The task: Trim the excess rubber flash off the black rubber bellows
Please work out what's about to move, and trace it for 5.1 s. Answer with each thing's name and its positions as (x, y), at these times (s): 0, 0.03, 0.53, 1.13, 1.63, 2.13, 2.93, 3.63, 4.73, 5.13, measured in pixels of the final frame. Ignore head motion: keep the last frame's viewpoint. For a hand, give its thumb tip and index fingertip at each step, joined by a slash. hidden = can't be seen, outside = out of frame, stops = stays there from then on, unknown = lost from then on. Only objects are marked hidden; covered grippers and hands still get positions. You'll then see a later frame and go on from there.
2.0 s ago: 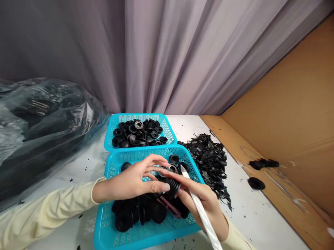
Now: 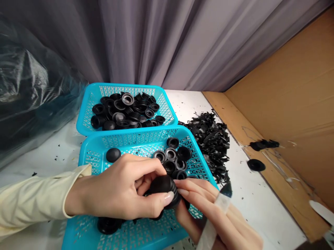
black rubber bellows: (165, 189) (165, 188) (159, 191) (155, 180) (155, 181) (155, 182) (157, 191) (158, 182) stops
white-wrapped trimming knife: (214, 221) (213, 221) (203, 225) (216, 194) (218, 190) (217, 191) (212, 204) (232, 193) (237, 202) (235, 203)
pink thread snips: hidden hidden hidden (165, 198) (168, 198) (167, 197) (170, 203) (171, 202) stops
left hand: (166, 195)/(161, 189) (166, 194)/(160, 190) (160, 183)/(147, 191) (156, 174)/(141, 176) (157, 179)/(144, 180) (157, 179)/(145, 180) (156, 191)/(144, 192) (159, 178)/(148, 182) (159, 183)/(149, 182) (160, 183)/(149, 184)
right hand: (180, 197)/(178, 195) (180, 198)/(177, 196) (172, 204)/(164, 199) (187, 173)/(182, 168) (178, 176)/(188, 193) (175, 174)/(186, 193) (175, 179)/(177, 197) (180, 174)/(196, 196) (182, 177)/(195, 199) (180, 177)/(191, 199)

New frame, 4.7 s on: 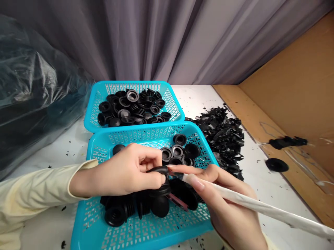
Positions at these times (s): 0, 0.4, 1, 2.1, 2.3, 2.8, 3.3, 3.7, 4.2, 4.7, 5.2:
black rubber bellows: (162, 179) (162, 179) (160, 180) (160, 181) (162, 188) (162, 181) (161, 181) (159, 182) (158, 180) (160, 185) (160, 185)
white-wrapped trimming knife: (250, 203) (248, 204) (246, 205) (244, 213) (237, 217) (249, 216) (246, 215) (233, 217) (214, 225) (232, 221) (237, 223)
pink thread snips: (177, 201) (177, 201) (176, 201) (176, 201) (178, 202) (178, 204) (177, 202) (177, 201) (173, 200) (176, 208) (176, 209)
left hand: (162, 179)/(152, 178) (164, 179)/(152, 180) (162, 179)/(150, 181) (161, 179)/(149, 181) (160, 187)/(148, 188) (162, 179)/(152, 180) (162, 180)/(152, 183) (157, 181)/(145, 183) (158, 179)/(144, 185) stops
right hand: (187, 174)/(201, 197) (185, 173)/(196, 197) (182, 174)/(192, 198) (181, 177)/(188, 200) (178, 181)/(184, 203) (187, 179)/(193, 203) (185, 177)/(194, 203) (180, 182)/(186, 205) (178, 186)/(175, 199) (187, 185)/(188, 203) (189, 187)/(189, 208)

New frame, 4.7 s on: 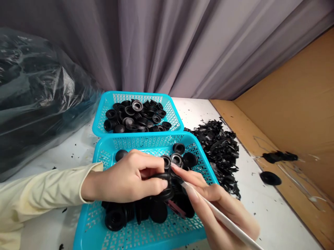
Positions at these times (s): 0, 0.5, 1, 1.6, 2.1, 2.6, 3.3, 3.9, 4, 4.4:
black rubber bellows: (163, 186) (163, 186) (164, 182) (163, 182) (168, 179) (169, 179) (151, 167) (145, 168) (143, 163) (143, 164)
white-wrapped trimming knife: (224, 219) (228, 219) (230, 218) (228, 215) (225, 224) (226, 219) (183, 208) (193, 207) (207, 206) (234, 184)
pink thread snips: (176, 208) (176, 208) (175, 205) (175, 206) (173, 202) (174, 203) (163, 197) (171, 192) (178, 186) (199, 167)
left hand: (163, 180)/(149, 185) (162, 180)/(150, 184) (161, 176)/(151, 183) (164, 180)/(154, 181) (169, 178)/(170, 173) (167, 174)/(172, 173) (156, 160)/(161, 167) (154, 161)/(157, 165) (152, 155)/(152, 160) (153, 157)/(153, 159)
right hand: (186, 188)/(187, 203) (188, 189)/(188, 207) (188, 188)/(191, 207) (185, 183)/(189, 203) (198, 199)/(195, 206) (199, 195)/(199, 206) (168, 195)/(156, 179) (172, 183)/(168, 186) (179, 182)/(175, 181) (192, 176)/(184, 163)

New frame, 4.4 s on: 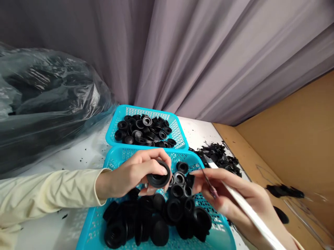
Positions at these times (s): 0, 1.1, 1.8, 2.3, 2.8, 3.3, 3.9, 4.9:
white-wrapped trimming knife: (243, 205) (219, 192) (216, 188) (217, 189) (215, 189) (213, 190) (212, 190) (220, 191)
pink thread snips: (210, 185) (183, 178) (181, 177) (180, 177) (179, 176) (178, 176) (178, 176) (180, 174)
left hand: (168, 169)/(167, 172) (170, 177)/(171, 173) (170, 170)/(171, 175) (170, 164)/(171, 172) (171, 163)/(171, 172) (170, 164)/(170, 172) (169, 164)/(170, 173) (171, 161)/(169, 168)
right hand: (203, 193)/(195, 180) (185, 182)/(187, 175) (187, 182)/(182, 170) (186, 182)/(183, 176) (189, 182)/(182, 169) (185, 181)/(182, 173) (185, 177)/(182, 177) (182, 180)/(185, 179)

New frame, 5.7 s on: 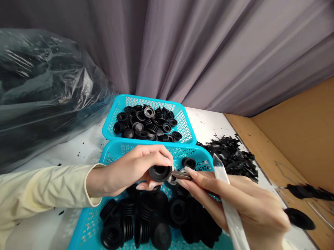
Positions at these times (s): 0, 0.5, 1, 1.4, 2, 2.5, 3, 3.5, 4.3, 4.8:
black rubber bellows: (160, 171) (161, 173) (172, 160) (173, 166) (186, 171) (181, 164) (173, 165) (177, 165) stops
white-wrapped trimming knife: (230, 204) (229, 199) (259, 201) (263, 212) (284, 209) (291, 211) (278, 208) (263, 207) (268, 204) (258, 204)
pink thread snips: (183, 175) (184, 174) (197, 158) (193, 161) (204, 157) (207, 153) (203, 158) (196, 160) (203, 156) (193, 158)
left hand: (173, 160)/(170, 169) (172, 159)/(172, 170) (169, 161)/(177, 155) (171, 175)/(175, 154) (185, 183)/(184, 162) (185, 175)/(191, 160) (171, 175)/(181, 163) (179, 179)/(179, 166) (181, 179)/(178, 161) (181, 174)/(182, 160)
right hand: (190, 179)/(188, 178) (192, 178)/(188, 174) (181, 162)/(194, 176) (179, 167)/(189, 178) (188, 159)/(190, 168) (206, 158)/(198, 161) (197, 164)/(198, 169) (195, 167)/(194, 168) (202, 163)/(200, 167) (194, 165)/(197, 168)

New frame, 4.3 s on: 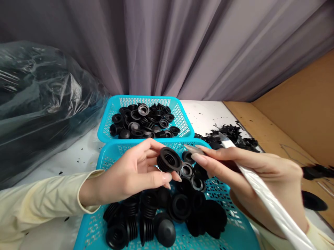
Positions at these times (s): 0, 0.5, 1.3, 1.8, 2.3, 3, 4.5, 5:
black rubber bellows: (169, 160) (171, 160) (170, 163) (171, 164) (171, 165) (170, 168) (169, 171) (168, 174)
white-wrapped trimming knife: (264, 192) (253, 193) (245, 193) (246, 193) (245, 192) (244, 194) (239, 196) (238, 196)
pink thread snips: (196, 150) (187, 153) (187, 157) (186, 156) (185, 157) (184, 158) (182, 162) (181, 165)
left hand: (174, 176)/(170, 158) (172, 172)/(173, 157) (173, 173)/(178, 157) (171, 175)/(178, 156) (171, 175)/(179, 156) (168, 175)/(183, 157) (160, 173)/(190, 163) (158, 175)/(191, 167)
right hand: (194, 158)/(195, 161) (188, 161)/(192, 162) (186, 163)/(188, 165) (187, 164)/(191, 167) (188, 165)/(193, 169) (187, 167)/(190, 170) (188, 169)/(188, 172) (187, 171)/(185, 171)

